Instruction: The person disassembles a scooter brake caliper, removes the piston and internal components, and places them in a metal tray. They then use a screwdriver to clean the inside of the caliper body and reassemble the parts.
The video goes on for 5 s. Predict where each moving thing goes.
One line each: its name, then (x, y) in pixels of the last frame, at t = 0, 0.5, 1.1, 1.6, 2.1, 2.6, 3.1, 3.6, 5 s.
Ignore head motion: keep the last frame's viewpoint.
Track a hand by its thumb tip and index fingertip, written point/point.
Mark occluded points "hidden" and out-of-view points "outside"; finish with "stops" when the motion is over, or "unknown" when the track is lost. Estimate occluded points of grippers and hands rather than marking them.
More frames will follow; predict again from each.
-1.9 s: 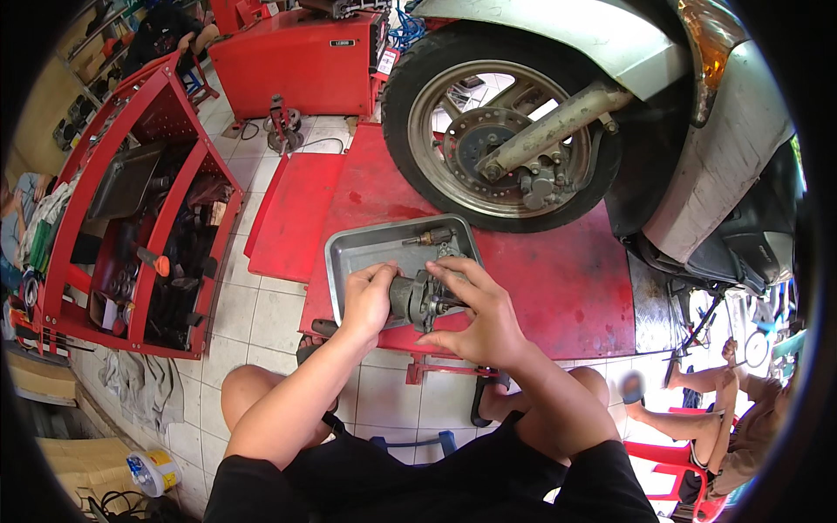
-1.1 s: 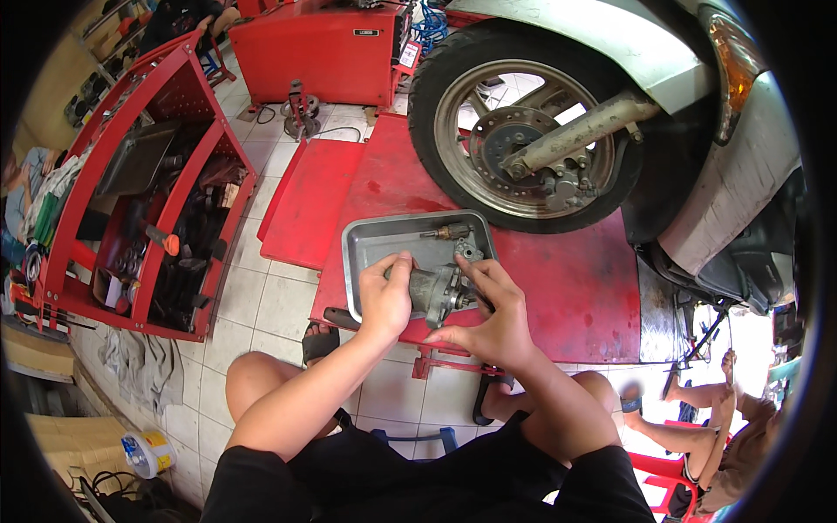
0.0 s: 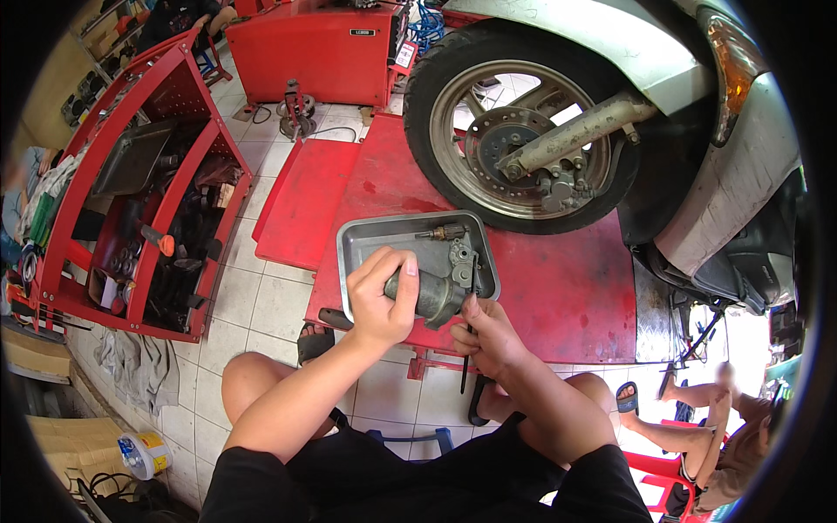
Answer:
grey cylindrical metal motor housing: (429, 294) (430, 295) (411, 281) (424, 289) (448, 308) (372, 318) (304, 250) (311, 253) (436, 307)
long thin black screwdriver: (468, 337) (467, 339) (479, 296) (468, 289) (483, 284) (425, 312) (391, 292) (401, 293) (464, 308)
left hand: (412, 262)/(412, 263) (414, 259)/(413, 260) (390, 261)/(412, 264) (397, 262)/(413, 269) (425, 258)/(441, 270) (347, 270)/(381, 288) (260, 216)/(296, 220) (266, 212)/(304, 220) (427, 246)/(459, 272)
right hand: (472, 293)/(458, 318) (472, 288)/(458, 314) (428, 328)/(452, 275) (420, 328)/(452, 286) (448, 329)/(472, 305) (420, 343)/(442, 324) (394, 310)/(396, 296) (403, 305)/(404, 293) (457, 311)/(453, 297)

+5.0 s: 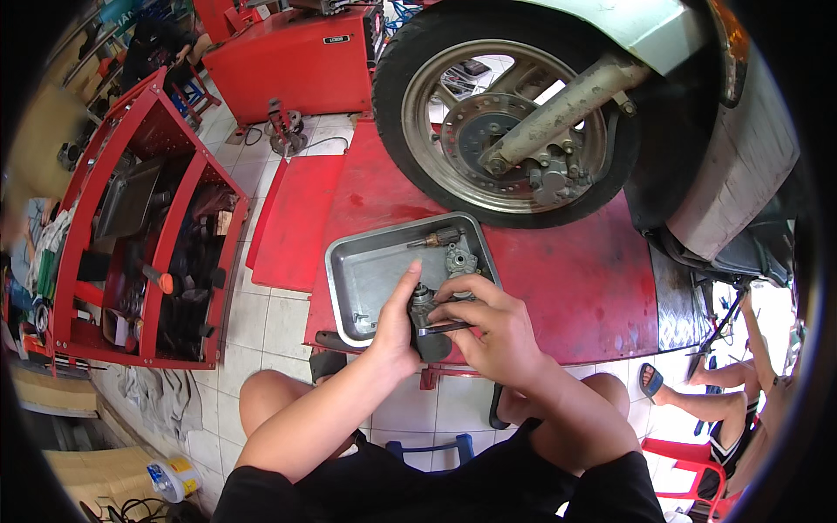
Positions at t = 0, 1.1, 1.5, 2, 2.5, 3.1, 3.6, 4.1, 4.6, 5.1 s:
grey cylindrical metal motor housing: (428, 324) (429, 330) (430, 332) (430, 335) (432, 338) (422, 321) (404, 312) (409, 313) (411, 317) (423, 329)
long thin black screwdriver: (452, 326) (463, 344) (470, 342) (472, 344) (475, 347) (492, 277) (512, 264) (519, 300) (498, 327) (509, 319)
left hand: (409, 262)/(451, 283) (412, 266)/(440, 292) (410, 267)/(441, 288) (411, 270)/(449, 287) (412, 270)/(457, 292) (390, 254)/(430, 285) (367, 248)/(409, 276) (377, 246)/(420, 271) (379, 252)/(428, 267) (397, 268)/(442, 285)
right hand: (447, 330)/(439, 316) (442, 328)/(444, 318) (438, 334)/(445, 323) (430, 350)/(441, 325) (431, 351)/(445, 323) (483, 263)/(483, 252) (538, 258)/(532, 244) (547, 302)/(548, 287) (497, 322)/(506, 296) (469, 333)/(481, 270)

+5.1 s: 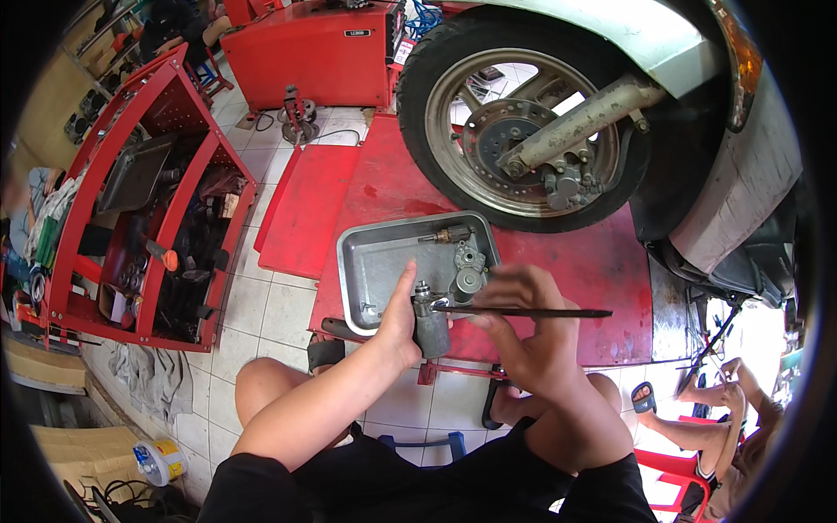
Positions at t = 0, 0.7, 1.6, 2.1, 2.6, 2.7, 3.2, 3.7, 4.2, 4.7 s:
grey cylindrical metal motor housing: (430, 322) (430, 321) (326, 242) (318, 243) (335, 247) (340, 245) (332, 235) (336, 240) (365, 260) (422, 334)
long thin black screwdriver: (523, 311) (524, 348) (399, 302) (391, 299) (431, 268) (436, 269) (397, 269) (394, 271) (456, 256) (466, 318)
left hand: (410, 260)/(451, 280) (411, 258)/(450, 277) (280, 207)/(320, 209) (268, 210)/(308, 207) (290, 209)/(329, 215) (296, 207)/(336, 213) (285, 202)/(324, 203) (290, 202)/(329, 208) (325, 206)/(364, 225) (409, 267)/(442, 305)
right hand: (484, 324)/(501, 263) (489, 351)/(476, 336) (397, 314)/(403, 310) (392, 315)/(395, 304) (421, 288)/(426, 279) (428, 290)/(434, 280) (392, 283)/(399, 275) (390, 281)/(398, 275) (432, 269)/(435, 263) (455, 328)/(458, 313)

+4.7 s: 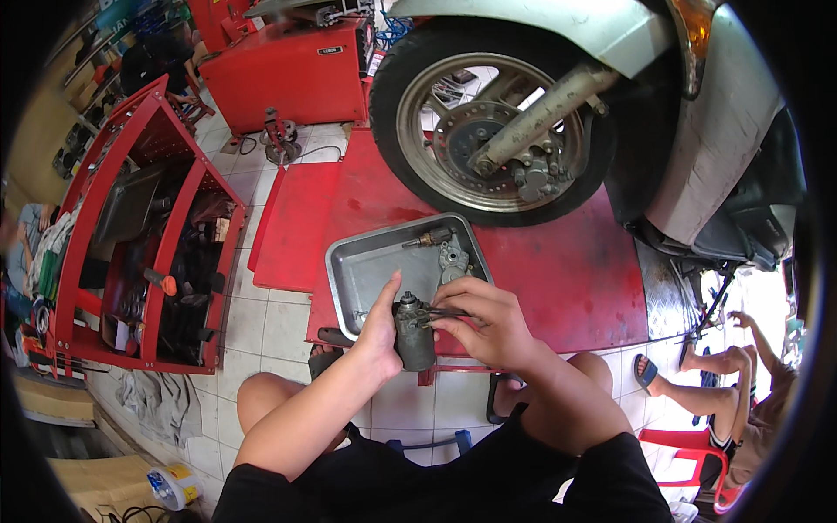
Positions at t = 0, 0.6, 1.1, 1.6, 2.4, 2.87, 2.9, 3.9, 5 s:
long thin black screwdriver: (451, 312) (452, 324) (449, 329) (453, 330) (462, 322) (467, 322) (467, 322) (468, 313) (479, 300)
left hand: (394, 271)/(429, 304) (398, 273)/(433, 305) (399, 278)/(433, 308) (406, 279)/(443, 309) (409, 281)/(444, 313) (411, 283)/(446, 311) (411, 283)/(446, 311) (407, 274)/(435, 307) (411, 273)/(446, 306)
right hand: (442, 324)/(443, 309) (447, 330)/(442, 319) (454, 330)/(442, 325) (446, 339)/(446, 322) (448, 336)/(449, 321) (449, 336)/(448, 319) (449, 335)/(449, 319) (439, 344)/(445, 309) (456, 328)/(458, 302)

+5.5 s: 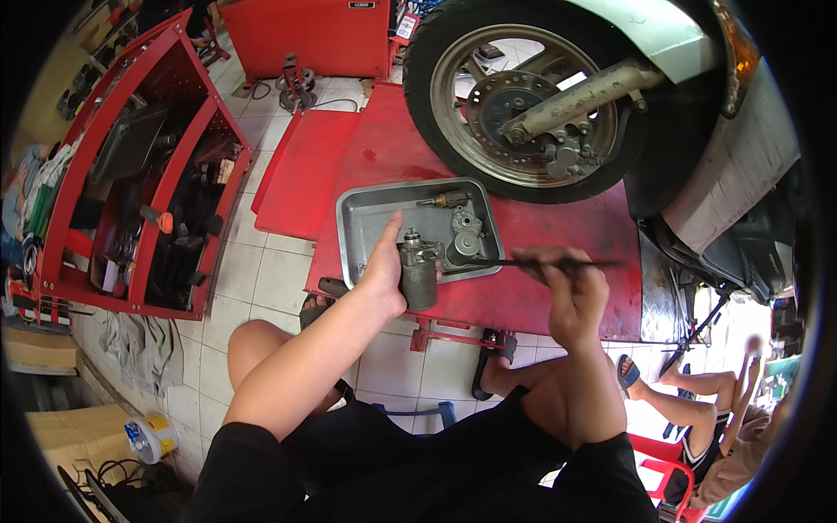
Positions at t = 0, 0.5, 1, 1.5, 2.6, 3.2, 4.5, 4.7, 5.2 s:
grey cylindrical metal motor housing: (417, 272) (426, 283) (427, 284) (428, 286) (433, 298) (430, 298) (424, 294) (426, 295) (419, 290)
long thin black screwdriver: (539, 263) (535, 295) (539, 301) (531, 308) (536, 302) (537, 258) (538, 324) stops
left hand: (396, 210)/(429, 243) (410, 219)/(438, 253) (411, 219)/(440, 256) (412, 221)/(439, 258) (416, 238)/(444, 273) (413, 240)/(443, 272) (407, 226)/(438, 274) (412, 225)/(442, 275) (399, 228)/(431, 264)
right hand: (547, 265)/(538, 258) (541, 294)/(530, 292) (541, 303)/(531, 295) (526, 302)/(528, 296) (517, 299)/(514, 281) (506, 274)/(504, 245) (500, 333)/(521, 312) (503, 333)/(523, 314) (508, 325)/(528, 311)

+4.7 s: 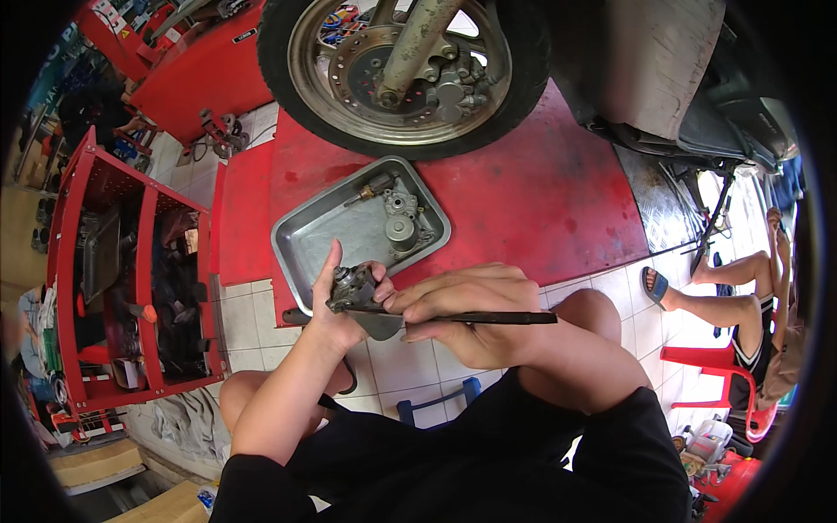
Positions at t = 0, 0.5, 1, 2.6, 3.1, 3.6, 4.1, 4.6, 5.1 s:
grey cylindrical metal motor housing: (365, 301) (364, 295) (362, 292) (258, 234) (241, 232) (262, 237) (333, 256) (359, 270) (355, 272)
long thin black screwdriver: (451, 316) (454, 310) (439, 314) (379, 267) (358, 258) (393, 230) (421, 218) (394, 227) (403, 228)
left hand: (328, 237)/(372, 276) (322, 243)/(367, 265) (318, 245)/(358, 257) (209, 222)/(239, 206) (189, 222)/(225, 203) (215, 204)/(256, 200) (293, 226)/(331, 217) (330, 236)/(366, 218) (331, 244)/(358, 230)
right hand: (407, 337)/(419, 311) (420, 323)/(428, 305) (419, 321)/(419, 309) (379, 276)/(389, 267) (363, 276)/(369, 261) (372, 254)/(377, 243) (380, 242)/(381, 230) (365, 257)/(373, 241) (357, 263)/(369, 247)

